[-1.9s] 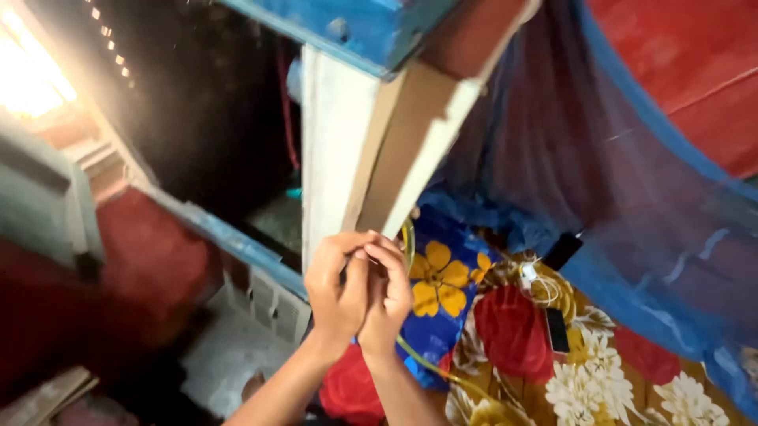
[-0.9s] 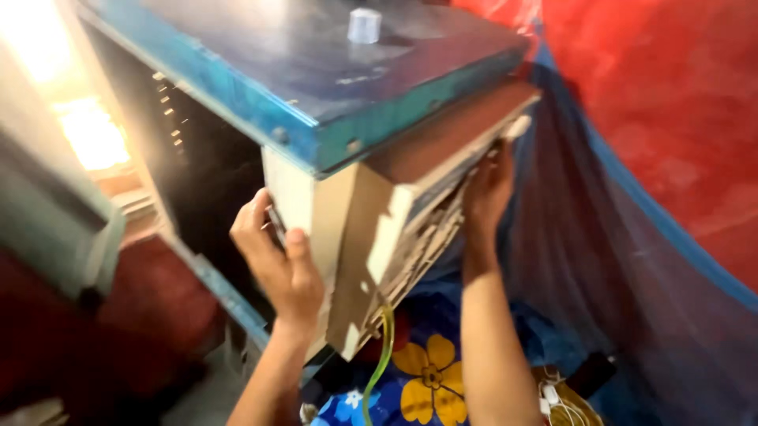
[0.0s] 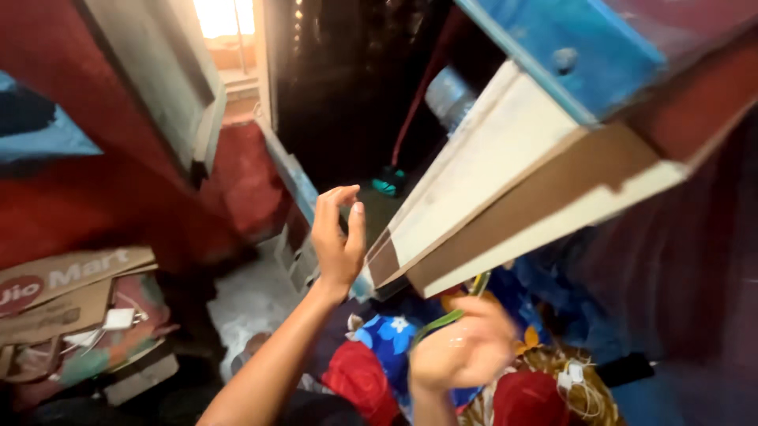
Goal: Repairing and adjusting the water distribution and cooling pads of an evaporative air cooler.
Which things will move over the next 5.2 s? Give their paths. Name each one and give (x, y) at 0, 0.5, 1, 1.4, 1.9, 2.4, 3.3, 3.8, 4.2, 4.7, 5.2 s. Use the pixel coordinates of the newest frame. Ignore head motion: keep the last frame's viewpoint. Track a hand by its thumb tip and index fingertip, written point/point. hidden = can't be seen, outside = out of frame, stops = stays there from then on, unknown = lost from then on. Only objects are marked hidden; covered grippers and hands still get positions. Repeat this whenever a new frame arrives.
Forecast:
left hand: (357, 206)/(353, 192) (291, 200)/(299, 199) (293, 143)/(304, 144) (324, 146)/(328, 143) (346, 156)/(357, 158) (362, 168)/(376, 172) (310, 156)/(320, 156) (316, 158)/(324, 156) (304, 163)/(312, 166) (320, 175)/(320, 168) (323, 179)/(327, 130)
right hand: (466, 326)/(467, 320) (321, 226)/(325, 210) (336, 174)/(332, 170) (351, 177)/(348, 170) (371, 188)/(366, 178) (379, 209)/(370, 201) (358, 182)/(350, 176) (358, 185)/(351, 180) (342, 181)/(346, 180) (309, 200)/(321, 178) (306, 211)/(318, 198)

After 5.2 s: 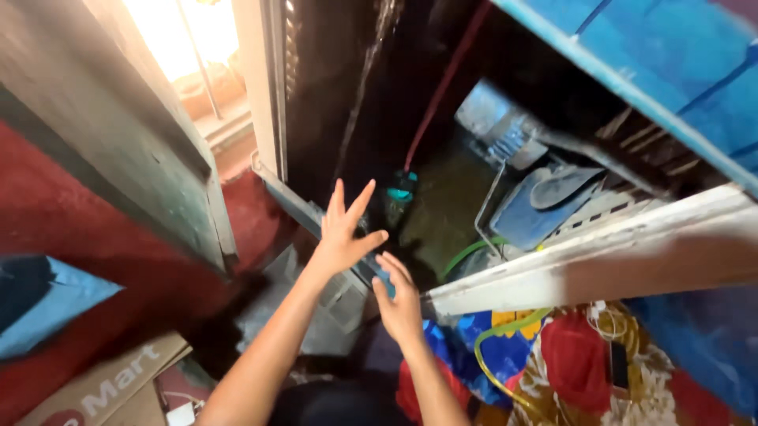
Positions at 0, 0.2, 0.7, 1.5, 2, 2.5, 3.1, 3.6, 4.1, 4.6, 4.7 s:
left hand: (381, 242)/(370, 188) (383, 226)/(359, 184) (347, 221)/(340, 210) (337, 231)/(334, 223) (345, 219)/(345, 214) (324, 191)/(335, 189) (334, 205)/(342, 205) (332, 208)/(344, 209) (340, 211)/(348, 215) (342, 212)/(347, 210) (344, 212)/(347, 208)
right hand: (375, 280)/(379, 260) (376, 281)/(379, 260) (384, 143)/(364, 135) (383, 188)/(381, 183) (377, 137)/(371, 135) (355, 174)/(355, 170) (381, 124)/(370, 117) (352, 182)/(345, 174) (361, 116)/(362, 112) (375, 155)/(374, 144) (369, 190)/(370, 177)

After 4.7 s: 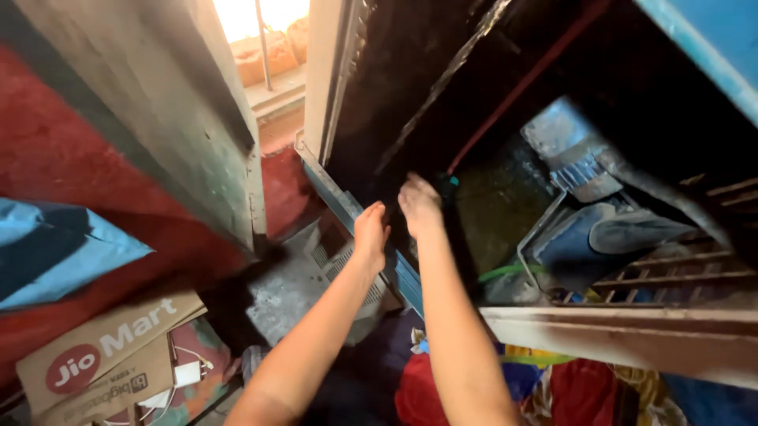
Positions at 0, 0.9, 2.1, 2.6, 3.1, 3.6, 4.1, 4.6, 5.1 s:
left hand: (381, 206)/(384, 201) (423, 227)/(425, 217) (424, 252)/(430, 224) (414, 265)/(423, 243) (415, 270)/(423, 246) (413, 280)/(414, 250) (411, 307)/(414, 278) (409, 355)/(411, 326) (408, 310)/(411, 291)
right hand: (409, 187)/(413, 173) (422, 245)/(428, 230) (420, 258)/(436, 233) (407, 277)/(425, 251) (410, 279)/(427, 254) (408, 287)/(420, 257) (418, 317)/(419, 283) (414, 370)/(413, 330) (412, 327)/(411, 310)

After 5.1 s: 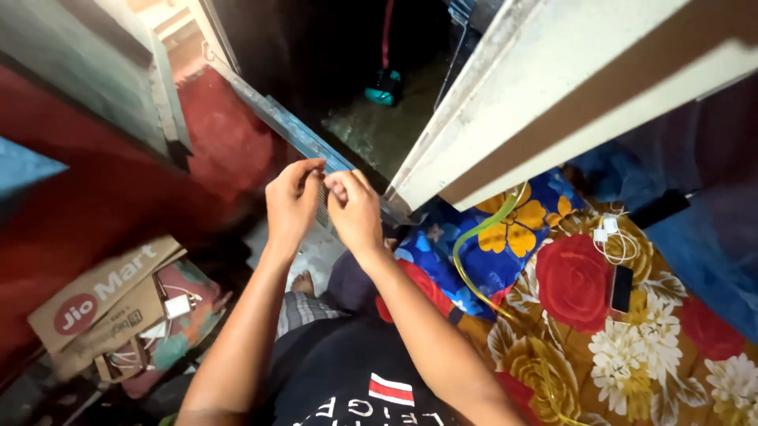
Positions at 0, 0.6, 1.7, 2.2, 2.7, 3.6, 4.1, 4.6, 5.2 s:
cream louvered cooler side panel: (325, 204) (325, 204) (325, 204) (325, 204) (325, 204) (325, 204) (302, 177) (277, 186) (214, 183)
left hand: (316, 176)/(319, 159) (466, 214)/(486, 199) outside (757, 136)/outside (413, 260)/(407, 251) (310, 205)/(308, 201) (321, 198)/(315, 187) (296, 211)/(293, 209) (270, 214)/(269, 209)
right hand: (330, 197)/(327, 182) (441, 225)/(451, 202) outside (754, 93)/outside (397, 257)/(396, 230) (321, 218)/(328, 215) (337, 215)/(337, 220) (323, 232)/(324, 230) (287, 253)/(284, 246)

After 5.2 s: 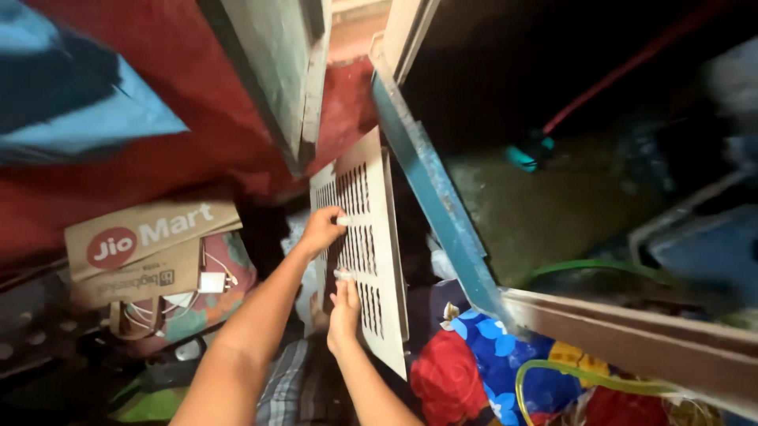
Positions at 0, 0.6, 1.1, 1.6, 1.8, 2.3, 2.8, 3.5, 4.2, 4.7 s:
cream louvered cooler side panel: (359, 246) (411, 255) (481, 225) (575, 130) (589, 105) (612, 87) (622, 109) (628, 68) (655, 60) (643, 75)
left hand: (342, 230)/(344, 224) (376, 229)/(377, 223) (444, 180)/(432, 186) (549, 60)/(524, 74) (558, 42)/(530, 60) (569, 26)/(539, 45) (607, 20)/(558, 38) outside/(571, 4) outside outside
right hand: (345, 283)/(343, 270) (395, 309)/(392, 292) (483, 288)/(472, 268) (581, 206)/(562, 179) (590, 191)/(571, 167) (618, 177)/(592, 151) (648, 168)/(617, 146) (662, 145)/(624, 127) (685, 147)/(638, 125) (683, 153)/(651, 127)

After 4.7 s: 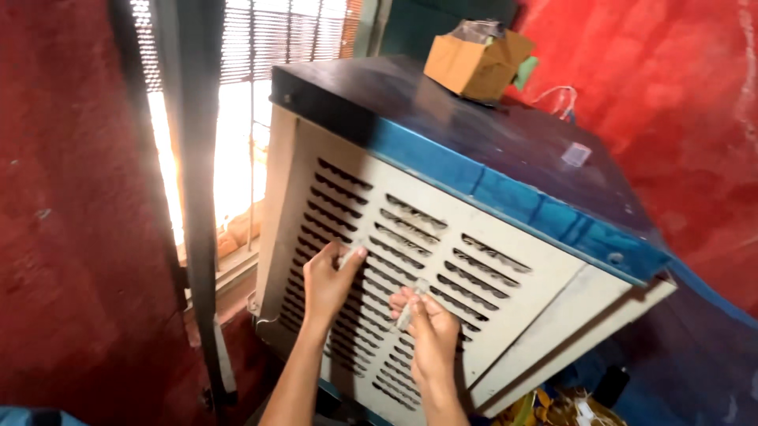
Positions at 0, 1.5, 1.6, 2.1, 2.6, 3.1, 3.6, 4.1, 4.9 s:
small pale strand of straw: (265, 319) (265, 319) (265, 319) (265, 319) (271, 321) (274, 322) (268, 320) (260, 316) (242, 269)
left hand: (362, 249)/(346, 260) (359, 249)/(354, 253) (360, 248)/(352, 251) (359, 247)/(353, 252) (277, 270)/(284, 268) (282, 328)/(277, 323) (281, 326)/(266, 319) (270, 319)/(268, 319) (236, 262)/(248, 277)

